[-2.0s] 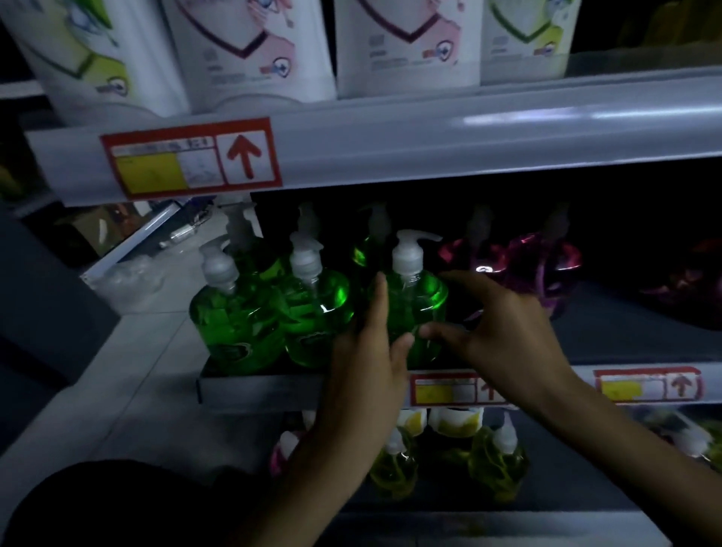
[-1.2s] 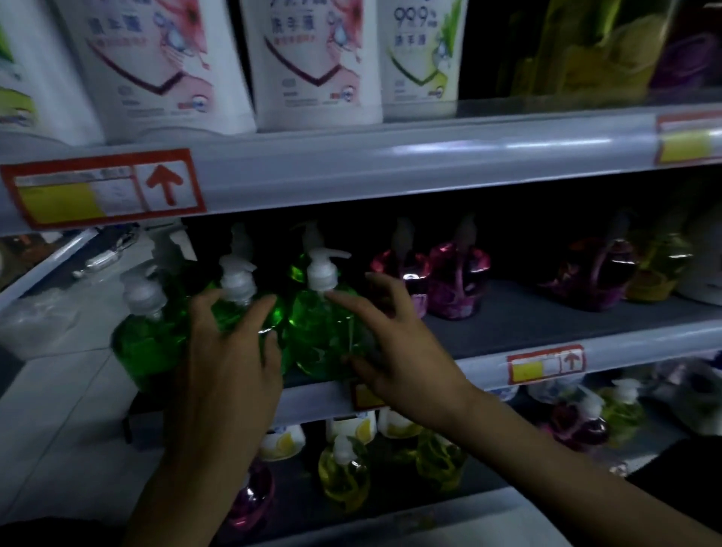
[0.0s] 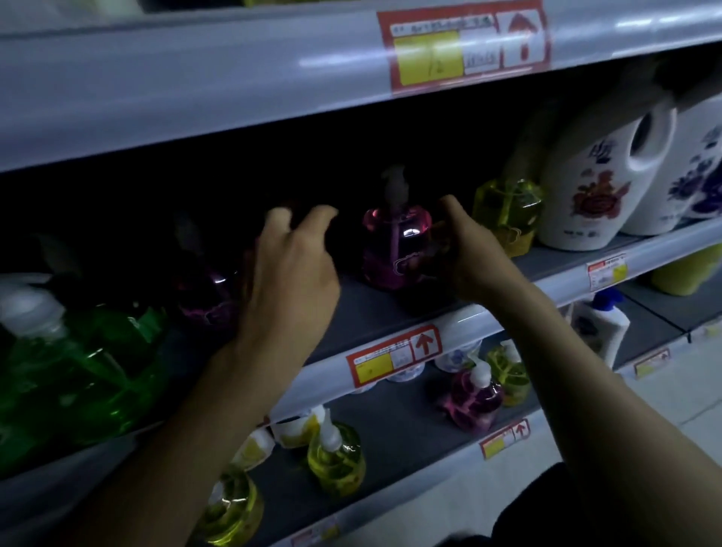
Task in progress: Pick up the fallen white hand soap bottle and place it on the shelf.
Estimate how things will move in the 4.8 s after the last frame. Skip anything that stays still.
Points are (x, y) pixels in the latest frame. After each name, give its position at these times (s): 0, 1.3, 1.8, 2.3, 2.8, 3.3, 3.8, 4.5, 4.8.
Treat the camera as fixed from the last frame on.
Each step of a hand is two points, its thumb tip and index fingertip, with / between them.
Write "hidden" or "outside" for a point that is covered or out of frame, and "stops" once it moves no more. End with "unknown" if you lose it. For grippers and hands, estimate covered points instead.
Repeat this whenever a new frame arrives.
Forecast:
pink hand soap pump bottle: (397, 245) (359, 237) stops
yellow hand soap pump bottle: (508, 212) (491, 216) (528, 214) outside outside outside outside outside outside
pink hand soap pump bottle: outside outside outside outside outside outside outside (572, 313) (504, 241)
left hand: (312, 240)/(324, 194) (459, 230)/(475, 218) (509, 215)/(539, 148) unknown
right hand: (410, 269)/(420, 208) (530, 257)/(522, 194) (531, 251)/(584, 177) unknown

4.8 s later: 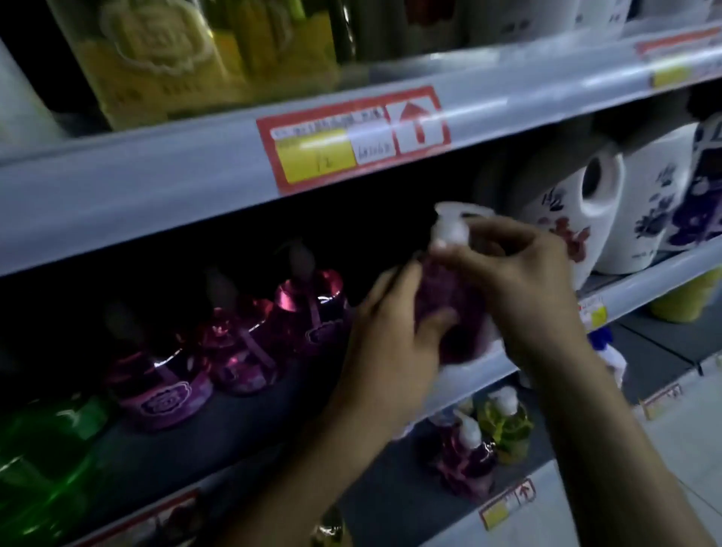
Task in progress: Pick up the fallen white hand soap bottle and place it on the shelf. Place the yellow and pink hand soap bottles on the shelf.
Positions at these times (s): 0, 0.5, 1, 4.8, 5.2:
pink hand soap pump bottle: (451, 302) (413, 304) (412, 289) (325, 315) (325, 315)
left hand: (448, 312)/(435, 246) (396, 316)/(384, 255) (350, 314)/(361, 266) unknown
right hand: (428, 246)/(440, 239) (448, 315)/(431, 271) (411, 319)/(434, 240) unknown

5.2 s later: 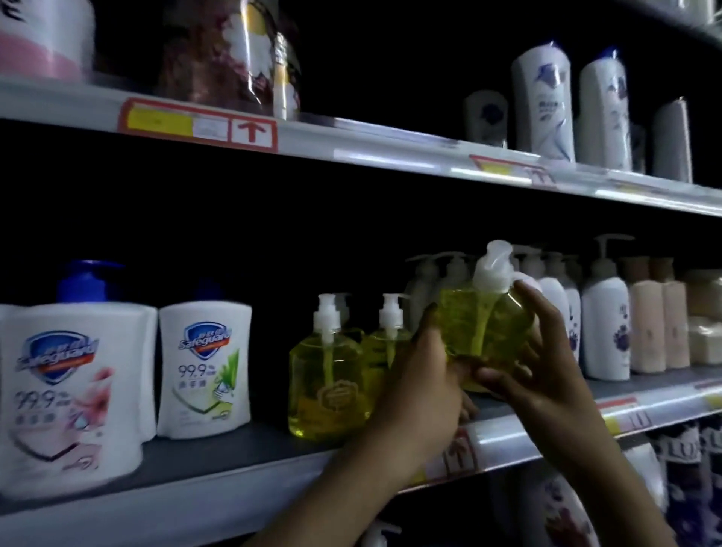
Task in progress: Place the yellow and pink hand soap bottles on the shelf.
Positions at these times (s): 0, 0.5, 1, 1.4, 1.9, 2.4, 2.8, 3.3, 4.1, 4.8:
yellow hand soap pump bottle: (387, 359) (387, 359) (387, 359) (387, 359) (387, 359) (387, 359) (387, 359) (387, 359) (367, 328) (363, 354)
yellow hand soap pump bottle: (327, 383) (327, 383) (327, 383) (327, 386) (342, 382) (312, 402) (354, 395) (347, 389) stops
yellow hand soap pump bottle: (346, 327) (346, 327) (346, 327) (316, 349) (275, 378) (352, 367) hidden hidden (296, 371) (299, 371)
yellow hand soap pump bottle: (485, 329) (464, 368) (468, 372) (468, 372) (468, 372) (468, 372) (464, 371) (450, 359) (444, 359) (413, 358)
left hand: (470, 350)/(471, 312) (452, 388)/(454, 372) (303, 284)/(323, 304) (331, 256)/(343, 310) (278, 275)/(310, 320) (326, 335)/(347, 321) (384, 372)/(373, 304) (339, 332)/(326, 335) (313, 326)/(303, 324) (305, 326)/(293, 324)
right hand: (476, 372)/(507, 287) (461, 384)/(464, 321) (384, 368)/(373, 340) (302, 405)/(297, 361) (336, 396)/(348, 347) (418, 365)/(403, 339) (465, 382)/(472, 334) (449, 367)/(457, 331) (360, 370)/(346, 327) (409, 365)/(398, 318)

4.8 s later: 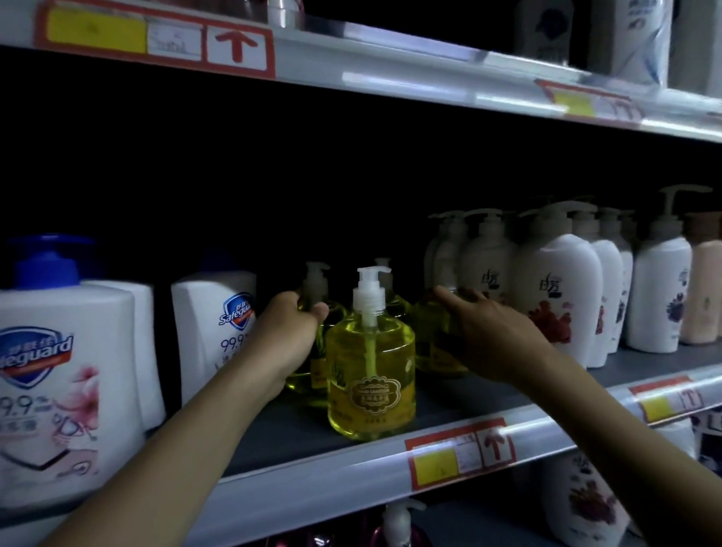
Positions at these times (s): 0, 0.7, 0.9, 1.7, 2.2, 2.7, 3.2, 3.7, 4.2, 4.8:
yellow hand soap pump bottle: (371, 374) (450, 356) (479, 346) (468, 362) stops
yellow hand soap pump bottle: (316, 344) (322, 343) (322, 343) (320, 320) stops
left hand: (321, 298)/(308, 294) (319, 296)/(309, 300) (321, 307)/(312, 308) (22, 543)/(60, 471) outside outside outside outside outside outside
right hand: (436, 339)/(425, 287) (417, 369)/(464, 302) (453, 366)/(494, 304) (197, 391)/(227, 344) (146, 540)/(161, 485) outside outside outside outside outside

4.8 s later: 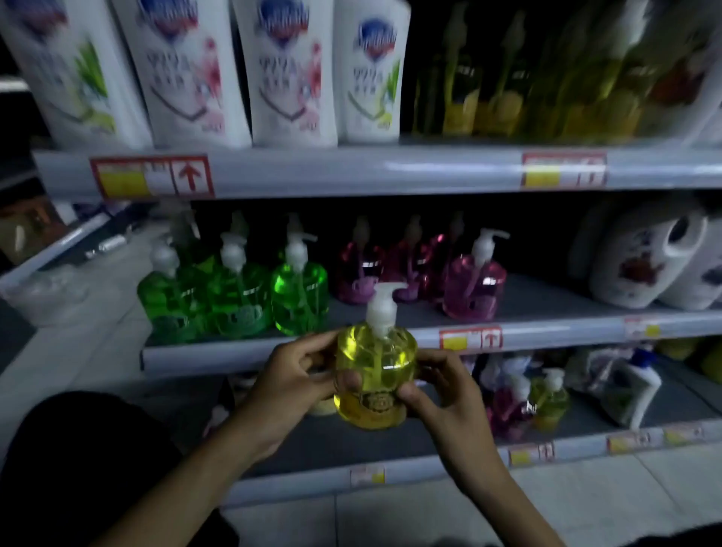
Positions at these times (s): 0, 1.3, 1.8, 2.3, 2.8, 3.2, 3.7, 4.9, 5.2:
yellow hand soap pump bottle: (609, 96) (610, 99) (617, 109) hidden hidden hidden hidden (644, 90) (644, 90)
yellow hand soap pump bottle: (375, 374) (529, 103) (548, 107) hidden hidden hidden hidden (553, 100) (553, 100)
yellow hand soap pump bottle: (548, 400) (548, 400) (548, 400) (548, 400) (548, 400) (546, 400) (572, 414) (555, 143) (514, 63)
left hand: (372, 380)/(363, 332) (525, 102)/(519, 82) (552, 103)/(542, 98) (512, 294)/(510, 286) (541, 428)/(541, 425) (534, 426)/(535, 427) (555, 440)/(549, 417) (530, 176)/(515, 133) (477, 105)/(502, 44)
right hand: (396, 383)/(407, 358) (575, 110)/(652, 57) (593, 121)/(665, 74) (579, 309)/(580, 307) (576, 401)/(574, 382) (549, 391)/(551, 367) (570, 388)/(577, 384) (569, 155)/(570, 113) (519, 86)/(546, 27)

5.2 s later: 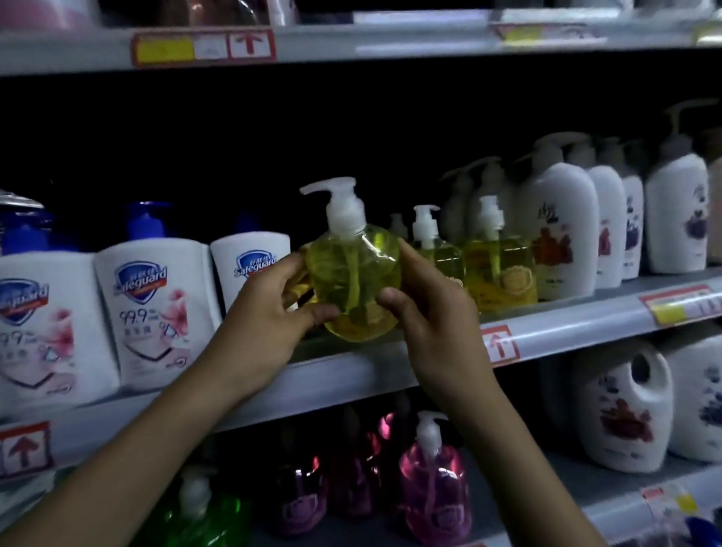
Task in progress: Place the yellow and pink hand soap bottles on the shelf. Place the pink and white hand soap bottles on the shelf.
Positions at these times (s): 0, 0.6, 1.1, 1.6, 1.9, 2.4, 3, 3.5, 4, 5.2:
yellow hand soap pump bottle: (498, 272) (489, 269) (504, 272) (469, 313) hidden hidden hidden hidden hidden hidden
yellow hand soap pump bottle: (353, 280) (369, 299) (382, 294) (337, 328) hidden hidden hidden hidden hidden hidden
pink hand soap pump bottle: hidden hidden hidden outside outside outside outside outside outside (293, 545)
left hand: (343, 311)/(347, 259) (375, 299)/(361, 278) (392, 296)/(369, 282) (236, 495)/(256, 463) outside outside outside outside outside/(296, 532) outside/(284, 505)
right hand: (378, 288)/(391, 234) (436, 284)/(461, 240) (481, 290)/(500, 241) (347, 500)/(350, 482) outside outside outside outside outside (342, 506)/(326, 476)

